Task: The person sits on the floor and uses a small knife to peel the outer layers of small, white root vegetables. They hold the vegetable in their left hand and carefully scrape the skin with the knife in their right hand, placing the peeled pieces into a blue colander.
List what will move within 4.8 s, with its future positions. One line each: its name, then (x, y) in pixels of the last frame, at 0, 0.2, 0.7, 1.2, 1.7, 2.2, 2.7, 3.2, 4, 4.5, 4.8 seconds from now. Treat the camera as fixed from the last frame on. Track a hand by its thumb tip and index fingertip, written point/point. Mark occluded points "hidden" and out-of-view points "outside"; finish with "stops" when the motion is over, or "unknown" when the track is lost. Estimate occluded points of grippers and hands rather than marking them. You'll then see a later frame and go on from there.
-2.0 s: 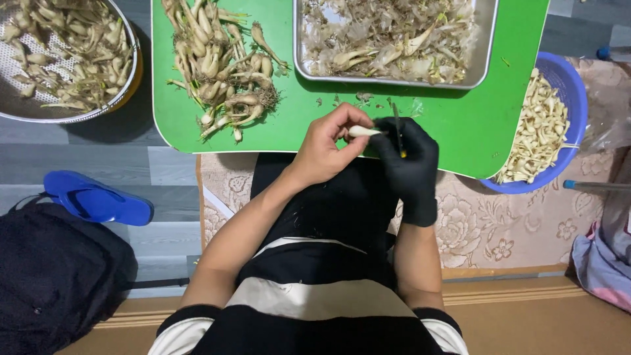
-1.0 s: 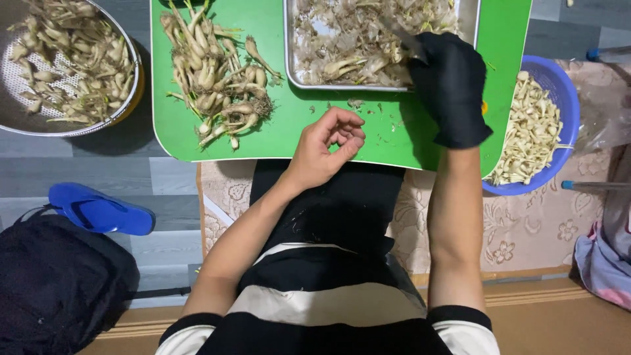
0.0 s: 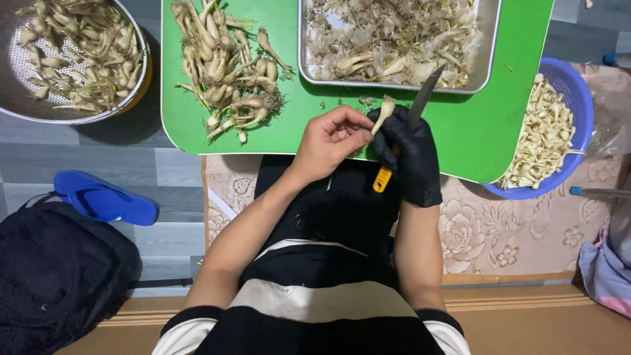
yellow-handled knife: (407, 128) (409, 129) (414, 131) (417, 131) (419, 130) (421, 129) (416, 131) (415, 131) (411, 135) stops
white bulb with long thin stem: (383, 114) (382, 120) (383, 124) (387, 127) (388, 128) (391, 124) (382, 134) (375, 134) (367, 143) stops
left hand: (370, 137)/(371, 124) (368, 134)/(373, 124) (370, 136)/(374, 135) (371, 138)/(372, 139) (368, 130)/(372, 130) (367, 118)/(374, 126) (373, 135)/(375, 138) (366, 131)/(368, 134) (368, 135)/(365, 130) (365, 130)/(362, 129) (362, 128)/(359, 129)
right hand: (388, 117)/(377, 118) (388, 118)/(377, 117) (391, 118)/(389, 126) (392, 124)/(389, 126) (403, 116)/(390, 132) (403, 121)/(392, 117) (393, 126)/(384, 118) (393, 127)/(382, 118) (382, 135)/(377, 129) (376, 140)/(382, 132) (373, 135)/(381, 129)

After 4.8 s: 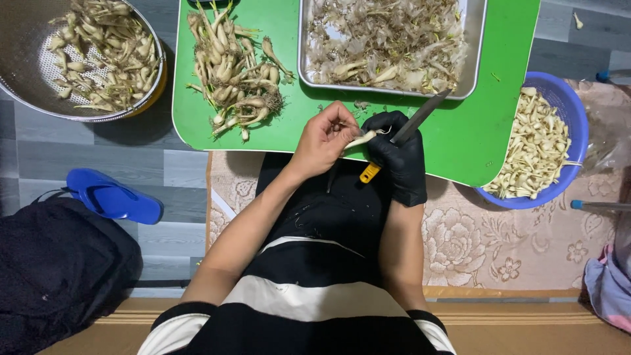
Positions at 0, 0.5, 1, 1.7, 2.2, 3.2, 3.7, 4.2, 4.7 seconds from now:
white bulb with long thin stem: (363, 138) (371, 136) (362, 140) (365, 137) (371, 136) (376, 137) (372, 134) (386, 130) (372, 131)
left hand: (357, 128)/(355, 129) (366, 142)/(363, 127) (364, 130)/(364, 129) (356, 121)/(355, 125) (370, 137)/(358, 125) (362, 128)/(365, 124) (361, 124)/(361, 122) (378, 65)/(389, 40) (375, 130)/(371, 112)
right hand: (367, 134)/(375, 129) (373, 131)/(382, 127) (369, 132)/(376, 124) (365, 137)/(373, 123) (374, 124)/(379, 113) (383, 125)/(386, 123) (370, 129)/(378, 126) (394, 126)/(390, 114) (385, 120)/(381, 119)

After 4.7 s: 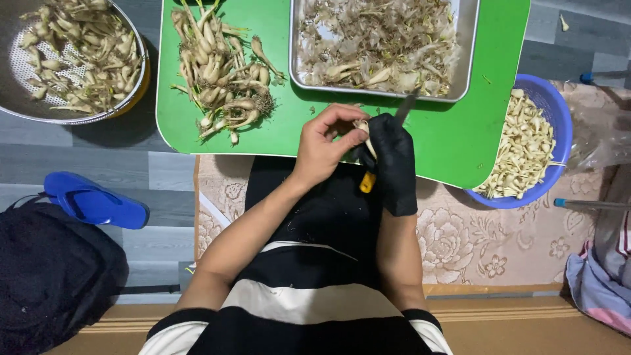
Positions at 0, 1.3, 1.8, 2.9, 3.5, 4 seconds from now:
yellow-handled knife: (388, 140) (385, 145) (372, 151) (373, 134) (385, 40) (397, 42)
white bulb with long thin stem: (366, 135) (356, 144) (356, 125) (353, 115) (376, 39) (377, 45)
left hand: (369, 135)/(365, 116) (358, 136)/(362, 121) (360, 133)/(357, 110) (360, 123)/(347, 115) (375, 49)/(368, 44) (378, 53)/(365, 46)
right hand: (378, 124)/(373, 123) (385, 149)/(378, 125) (367, 154)/(375, 115) (371, 135)/(370, 112) (385, 49)/(397, 47) (408, 37)/(400, 17)

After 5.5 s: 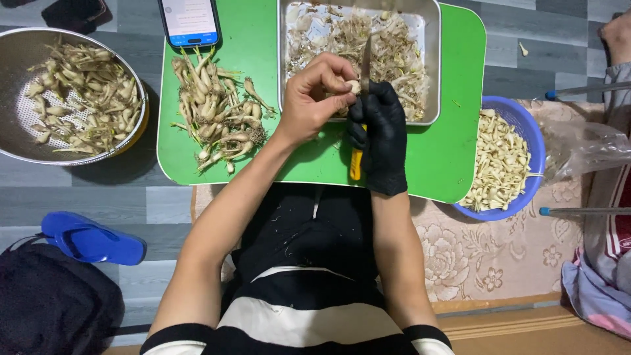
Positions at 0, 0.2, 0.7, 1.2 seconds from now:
left hand: (354, 99)/(336, 99) (354, 94)/(351, 74) (358, 96)/(351, 83) (357, 95)/(350, 86)
right hand: (371, 101)/(372, 92) (372, 99)/(369, 84) (362, 119)/(368, 78) (366, 123)/(369, 84)

